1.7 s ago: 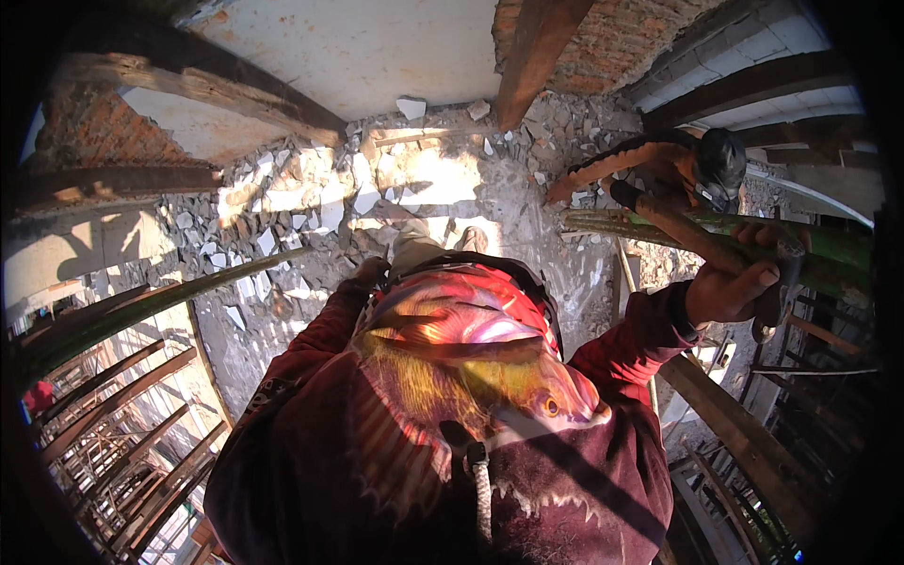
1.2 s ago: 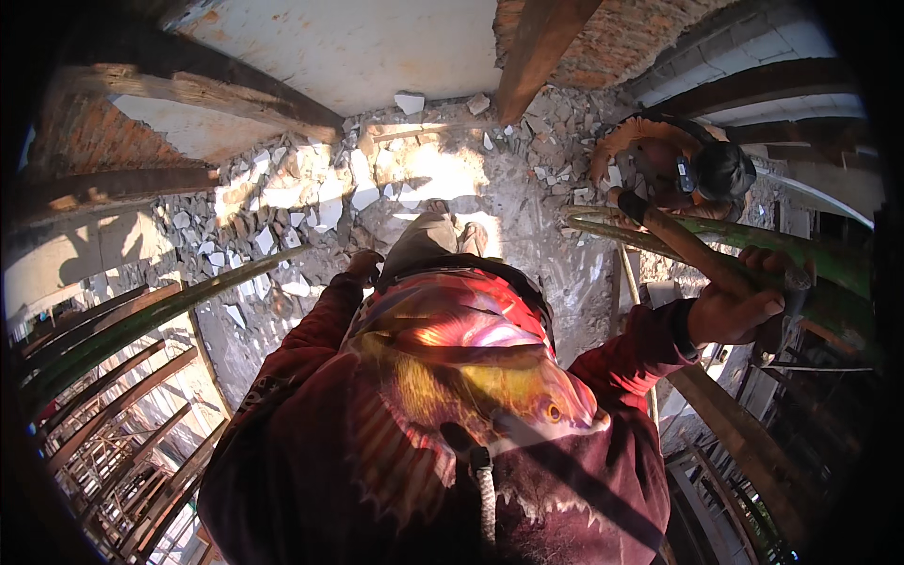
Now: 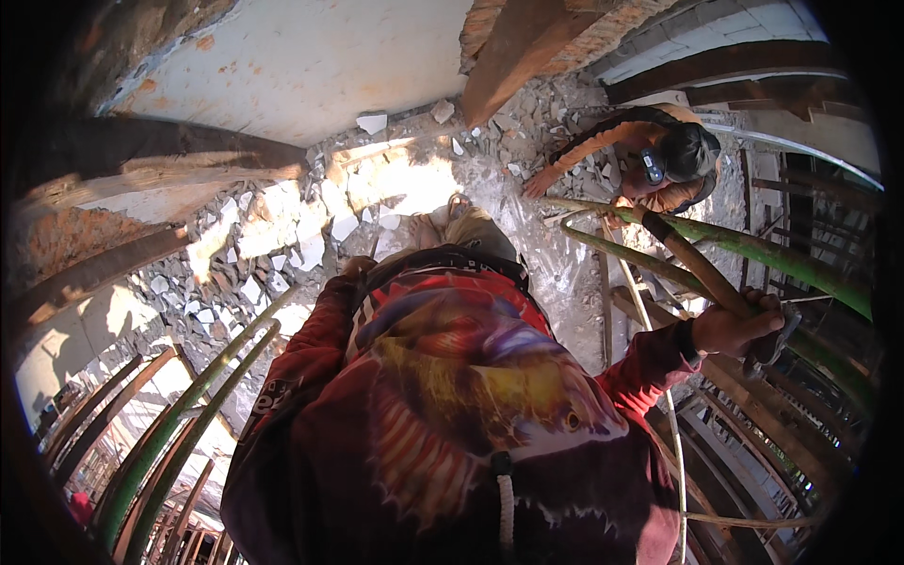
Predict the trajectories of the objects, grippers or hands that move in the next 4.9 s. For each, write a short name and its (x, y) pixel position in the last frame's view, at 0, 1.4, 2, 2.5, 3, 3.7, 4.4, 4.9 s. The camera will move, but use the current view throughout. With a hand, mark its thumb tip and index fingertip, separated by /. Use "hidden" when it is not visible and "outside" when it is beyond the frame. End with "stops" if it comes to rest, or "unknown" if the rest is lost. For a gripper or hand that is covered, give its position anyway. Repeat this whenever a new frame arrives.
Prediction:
left hand: (375, 274)/(379, 268) (371, 262)/(372, 259) (373, 259)/(374, 256) (374, 259)/(376, 255) (377, 256)/(379, 252) (380, 254)/(382, 250) stops
right hand: (782, 319)/(769, 300) (771, 309)/(758, 292) (770, 306)/(758, 288) (773, 307)/(758, 288) (773, 306)/(757, 288) (774, 307)/(754, 291) (761, 299)/(753, 284) (759, 290)/(763, 282)

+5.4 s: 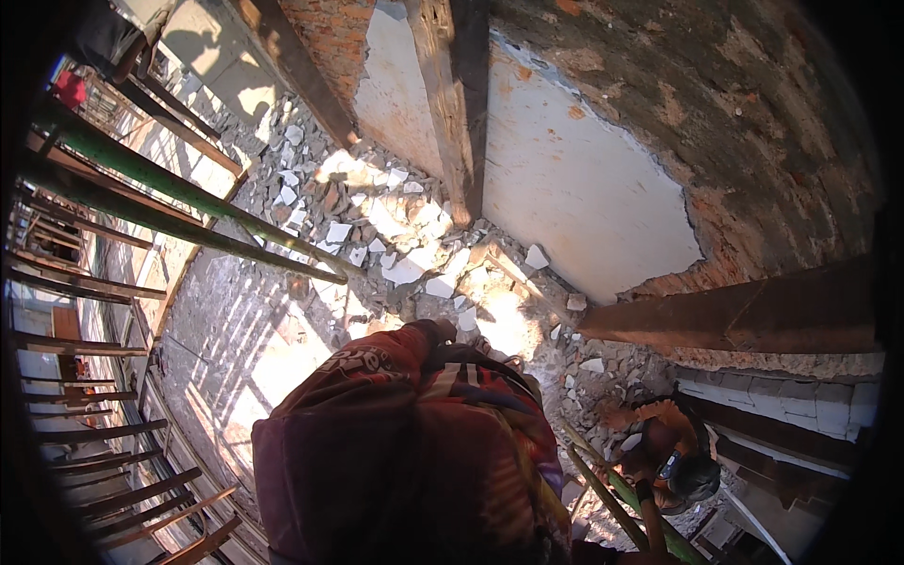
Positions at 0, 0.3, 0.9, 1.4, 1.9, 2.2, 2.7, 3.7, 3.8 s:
left hand: (447, 345)/(450, 343) (451, 344)/(452, 342) (436, 338)/(444, 338) (433, 338)/(428, 337) (431, 336)/(431, 332) (438, 330)/(439, 328) (412, 328)/(410, 326) (420, 326)/(418, 328) (420, 323)/(418, 326)
right hand: (692, 552)/(699, 551) (694, 549)/(702, 546) (693, 562)/(696, 560) (694, 563)/(696, 560) outside/(692, 562) outside outside/(683, 564) outside outside

